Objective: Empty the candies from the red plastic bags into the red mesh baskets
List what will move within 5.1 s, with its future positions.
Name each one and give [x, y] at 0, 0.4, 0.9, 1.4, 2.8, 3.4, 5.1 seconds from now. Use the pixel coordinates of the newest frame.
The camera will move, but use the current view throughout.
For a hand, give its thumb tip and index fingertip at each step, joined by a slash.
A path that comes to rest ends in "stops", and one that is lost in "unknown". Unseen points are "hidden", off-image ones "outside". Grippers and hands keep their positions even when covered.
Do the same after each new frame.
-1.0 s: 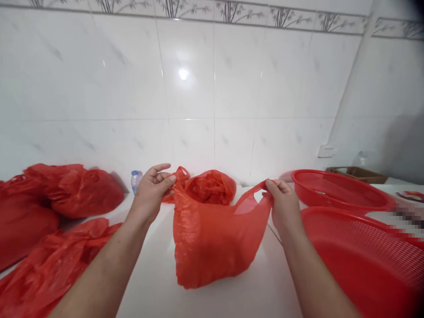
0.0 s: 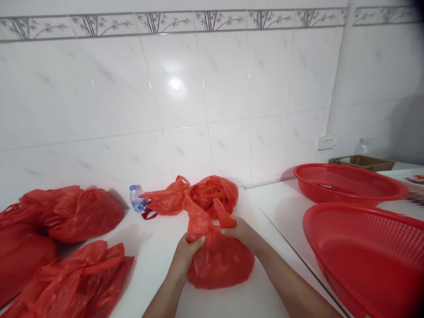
red plastic bag: [219, 254] [223, 248] [226, 253] [228, 262] [229, 263] [232, 256] [112, 248]
left hand: [206, 234]/[203, 226] [201, 225]/[204, 223] [204, 222]/[205, 233] unknown
right hand: [224, 233]/[216, 221] [236, 208]/[230, 209] [230, 210]/[221, 226] [220, 226]/[217, 230] [226, 232]/[223, 230] [235, 219]/[230, 218] [230, 228]/[229, 227]

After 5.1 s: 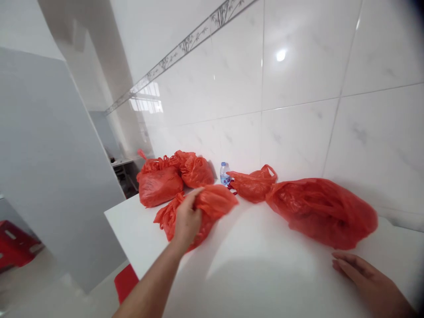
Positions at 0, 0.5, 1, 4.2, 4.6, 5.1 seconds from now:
red plastic bag: [212, 203] [188, 202] [193, 201] stops
red plastic bag: hidden hidden hidden [340, 254] [341, 267] [334, 251]
left hand: [197, 211]/[204, 190] [182, 211]/[184, 203] [230, 210]/[237, 198] [295, 205]/[284, 191] [311, 221]/[309, 205] [290, 256]/[296, 249]
right hand: [336, 261]/[334, 257] [337, 260]/[331, 257] [338, 262]/[331, 259] [397, 267]/[386, 257] [404, 258]/[376, 247] outside/[409, 264]

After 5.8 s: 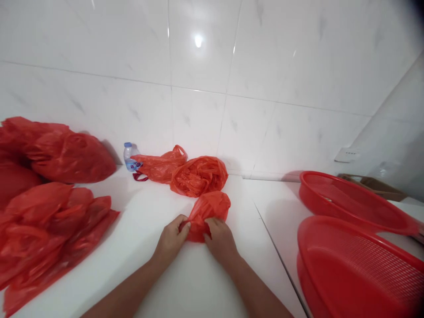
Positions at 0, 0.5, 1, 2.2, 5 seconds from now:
red plastic bag: [208, 215] [196, 220] [202, 228] [211, 241] [205, 250]
left hand: [190, 222]/[190, 226] [163, 210]/[156, 200] [173, 219]/[174, 211] [192, 244]/[194, 238] [183, 221]/[186, 218]
right hand: [209, 233]/[203, 221] [229, 223]/[221, 226] [246, 235]/[235, 236] [253, 250]/[247, 242] unknown

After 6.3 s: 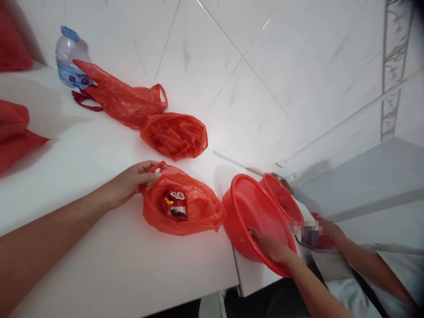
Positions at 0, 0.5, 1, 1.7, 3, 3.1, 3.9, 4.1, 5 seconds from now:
red plastic bag: [182, 203] [183, 202] [183, 203] [174, 204] [185, 180] [187, 183] [182, 174] [187, 170] [200, 204]
handful of wrapped candies: [175, 204] [175, 204] [175, 204] [175, 204] [190, 191] [192, 190] [175, 186] [189, 188] [195, 208]
small wrapped candies: hidden hidden [249, 220] [187, 199] hidden hidden hidden hidden hidden
left hand: [163, 175]/[167, 170] [163, 174]/[167, 169] [164, 174]/[167, 170] [162, 174]/[167, 168] [166, 126]/[165, 111] [174, 118]/[174, 101] [170, 117]/[173, 89] [170, 114]/[171, 89] [169, 214]/[164, 152]

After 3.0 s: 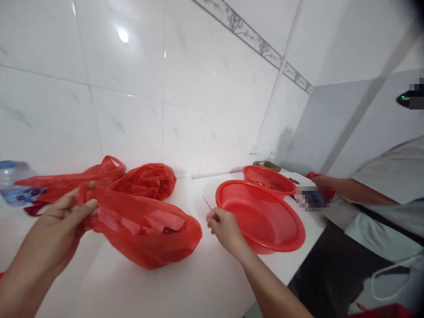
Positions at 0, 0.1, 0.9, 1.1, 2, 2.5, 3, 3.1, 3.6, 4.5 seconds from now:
red plastic bag: [149, 230] [148, 232] [138, 228] [141, 222] [172, 243] [160, 232] [151, 224] [147, 227] [141, 237] [148, 242]
handful of wrapped candies: [149, 240] [148, 238] [135, 243] [149, 237] [173, 249] hidden hidden hidden hidden hidden
left hand: [104, 199]/[101, 187] [103, 192]/[101, 178] [94, 196]/[93, 172] [93, 194]/[91, 173] [142, 273]/[123, 216] unknown
right hand: [212, 221]/[210, 223] [211, 211]/[209, 213] [186, 217]/[185, 211] [189, 202]/[188, 197] unknown

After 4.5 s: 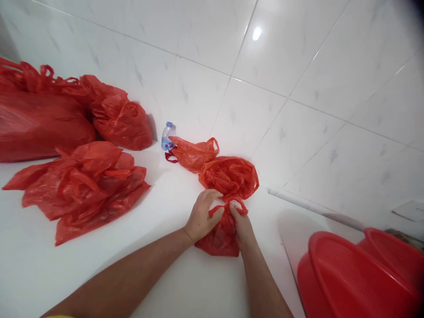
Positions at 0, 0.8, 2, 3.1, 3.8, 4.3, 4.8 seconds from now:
red plastic bag: [221, 233] [222, 237] [218, 239] [237, 222] [190, 203] [76, 178] [90, 166]
left hand: [222, 209]/[225, 197] [222, 213]/[222, 220] [224, 216]/[224, 219] [239, 244]/[237, 227] [170, 207]/[184, 196] [58, 150]/[64, 149] [110, 136]/[106, 130]
right hand: [231, 204]/[229, 207] [244, 205]/[224, 209] [230, 217]/[223, 209] unknown

